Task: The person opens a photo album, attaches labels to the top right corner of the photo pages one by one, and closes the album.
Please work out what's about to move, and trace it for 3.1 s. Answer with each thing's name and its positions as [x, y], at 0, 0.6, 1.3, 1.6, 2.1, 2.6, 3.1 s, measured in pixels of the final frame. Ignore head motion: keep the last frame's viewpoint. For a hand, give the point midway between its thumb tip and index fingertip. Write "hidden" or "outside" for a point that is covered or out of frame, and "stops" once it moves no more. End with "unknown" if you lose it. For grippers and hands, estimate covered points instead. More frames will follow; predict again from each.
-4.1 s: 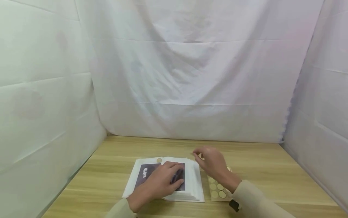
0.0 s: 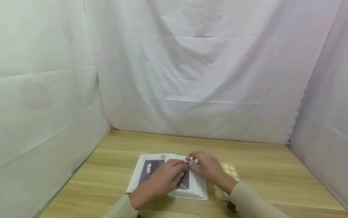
white photo album: [166, 176] [166, 176] [166, 176] [167, 175] [167, 174] [175, 174] [185, 173]
left hand: [186, 172] [159, 181] [144, 188] [144, 186] [146, 180] [162, 165] [193, 185]
right hand: [190, 162] [195, 171] [194, 176] [194, 176] [194, 177] [194, 176] [198, 177]

